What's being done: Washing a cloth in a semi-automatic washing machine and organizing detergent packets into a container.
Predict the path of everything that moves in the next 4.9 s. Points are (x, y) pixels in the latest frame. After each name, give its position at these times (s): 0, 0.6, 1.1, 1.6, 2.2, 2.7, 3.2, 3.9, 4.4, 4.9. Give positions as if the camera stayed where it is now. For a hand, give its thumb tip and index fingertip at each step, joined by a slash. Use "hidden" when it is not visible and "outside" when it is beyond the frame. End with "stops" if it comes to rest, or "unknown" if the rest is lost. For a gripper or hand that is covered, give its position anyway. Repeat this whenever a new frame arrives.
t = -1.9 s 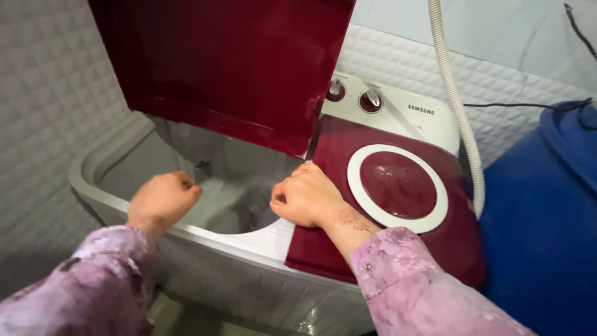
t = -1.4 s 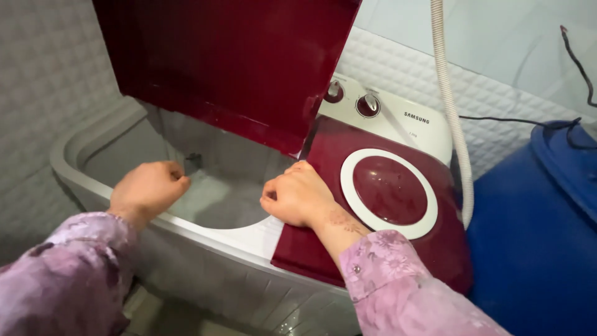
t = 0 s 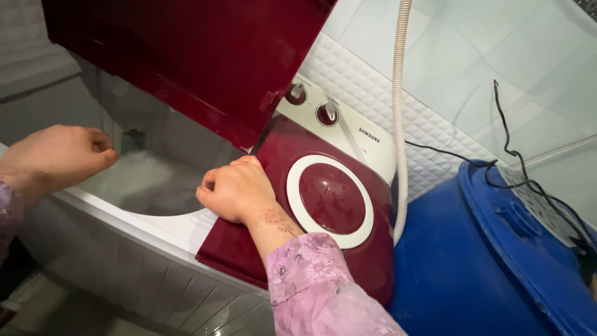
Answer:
left hand: (109, 155)/(103, 152) (109, 156)/(107, 154) (112, 159)/(113, 154) (119, 152)/(115, 148) (133, 157)/(125, 159) (136, 161)/(124, 164) (134, 162)/(122, 168) (128, 165)/(116, 166) (121, 166)/(110, 166) (123, 168)/(112, 168)

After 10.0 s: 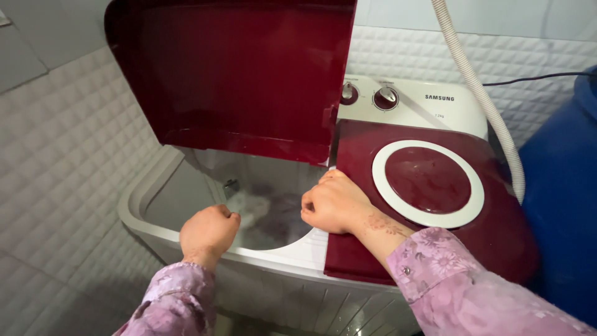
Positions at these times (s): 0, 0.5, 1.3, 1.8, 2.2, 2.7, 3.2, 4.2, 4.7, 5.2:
left hand: (233, 217)/(228, 221) (234, 215)/(230, 217) (235, 215)/(231, 218) (234, 216)/(229, 219) (234, 216)/(229, 218) (235, 217)/(230, 219) (234, 216)/(229, 220) (240, 211)/(235, 213) (249, 211)/(242, 217) (249, 211)/(242, 213)
right hand: (306, 213)/(314, 216) (306, 212)/(316, 214) (306, 213)/(315, 216) (306, 212)/(315, 215) (307, 212)/(316, 215) (306, 213)/(316, 215) (305, 214)/(313, 216) (313, 211)/(318, 209) (324, 211)/(329, 205) (322, 210)/(328, 207)

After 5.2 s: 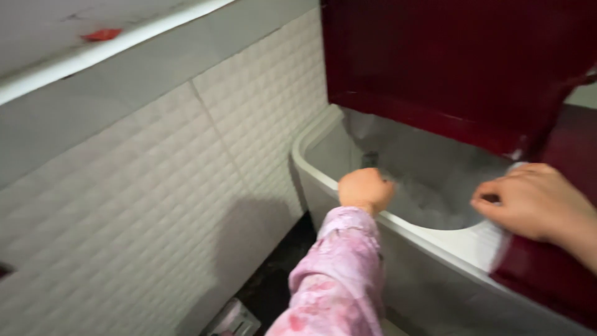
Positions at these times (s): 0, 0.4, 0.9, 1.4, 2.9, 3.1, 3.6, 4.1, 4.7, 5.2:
right hand: (479, 203)/(482, 203) (473, 201)/(472, 200) (473, 201)/(474, 203) (473, 199)/(478, 203) (474, 183)/(481, 186) (474, 184)/(480, 187) (474, 185)/(480, 189) (477, 186)/(484, 189) (477, 187)/(481, 191) (465, 195)/(470, 199)

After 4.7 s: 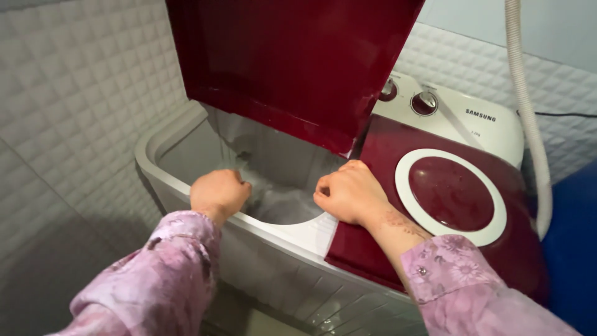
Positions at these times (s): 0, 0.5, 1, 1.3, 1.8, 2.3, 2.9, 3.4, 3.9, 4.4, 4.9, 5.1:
right hand: (319, 195)/(323, 198) (311, 202)/(316, 205) (312, 203)/(320, 207) (312, 206)/(318, 210) (312, 206)/(320, 211) (312, 208)/(318, 212) (313, 210)/(316, 211) (312, 210)/(317, 213) stops

